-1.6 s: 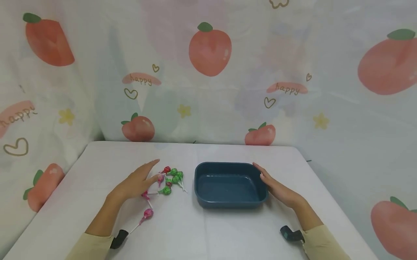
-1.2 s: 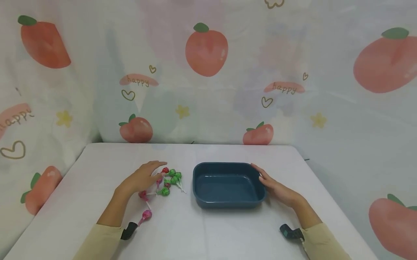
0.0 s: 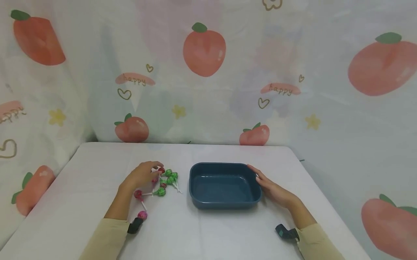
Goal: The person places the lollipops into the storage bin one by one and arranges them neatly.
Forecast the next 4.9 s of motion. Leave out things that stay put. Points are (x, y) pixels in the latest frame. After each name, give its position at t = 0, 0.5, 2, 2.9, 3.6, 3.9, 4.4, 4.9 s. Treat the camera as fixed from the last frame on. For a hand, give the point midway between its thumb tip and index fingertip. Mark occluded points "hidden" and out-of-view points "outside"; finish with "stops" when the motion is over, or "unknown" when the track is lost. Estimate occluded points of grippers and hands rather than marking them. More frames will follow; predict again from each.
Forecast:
red lollipop: (161, 170) (161, 170) (172, 163) (198, 160) (217, 164) (221, 167) (230, 170) (236, 173)
left hand: (170, 170) (170, 169) (182, 164) (208, 162) (226, 166) (230, 168) (239, 171) (244, 172)

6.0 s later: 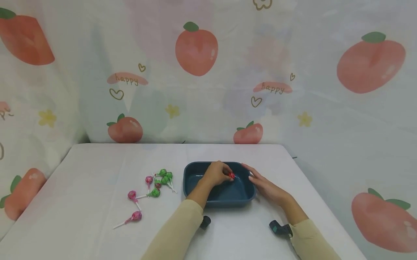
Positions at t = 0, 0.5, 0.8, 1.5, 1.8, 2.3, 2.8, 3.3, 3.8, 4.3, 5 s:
left hand: (240, 176) (240, 178) (240, 178) (238, 176) (238, 175) (237, 172) (230, 170) (219, 169) (207, 165) (194, 162) (182, 166)

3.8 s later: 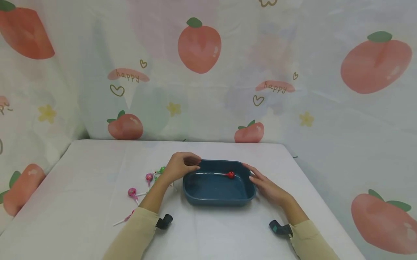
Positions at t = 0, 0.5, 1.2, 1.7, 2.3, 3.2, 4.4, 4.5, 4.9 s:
left hand: (208, 164) (195, 161) (183, 165) (173, 163) (171, 166) (172, 169) (175, 164) stops

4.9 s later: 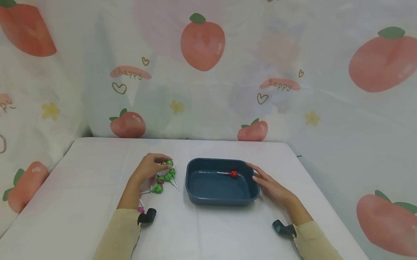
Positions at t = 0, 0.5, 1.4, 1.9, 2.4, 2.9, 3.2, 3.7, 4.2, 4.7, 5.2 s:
green lollipop: (169, 163) (170, 161) (176, 158) (186, 158) (195, 158) (209, 160) (216, 164) (224, 168) (231, 171) (238, 174) (237, 176)
left hand: (179, 163) (179, 161) (185, 159) (196, 159) (205, 159) (219, 162) (226, 166) (234, 169) (241, 172) (248, 175) (247, 177)

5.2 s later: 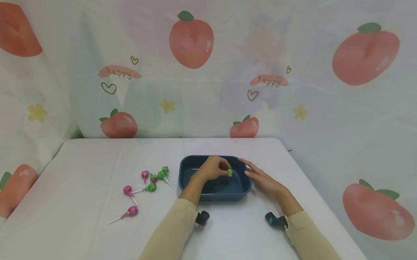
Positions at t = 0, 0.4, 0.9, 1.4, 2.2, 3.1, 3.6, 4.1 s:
left hand: (239, 172) (237, 174) (235, 176) (235, 174) (236, 174) (230, 168) (221, 167) (212, 166)

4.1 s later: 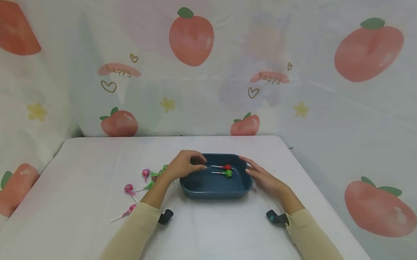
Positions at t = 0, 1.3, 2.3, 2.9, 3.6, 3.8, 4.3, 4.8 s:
pink lollipop: (146, 173) (146, 173) (146, 172) (146, 171) (145, 171) (146, 168) (150, 163) (157, 160)
left hand: (213, 165) (164, 159) (157, 170) (155, 170) (153, 170) (154, 168) (159, 163) (167, 160)

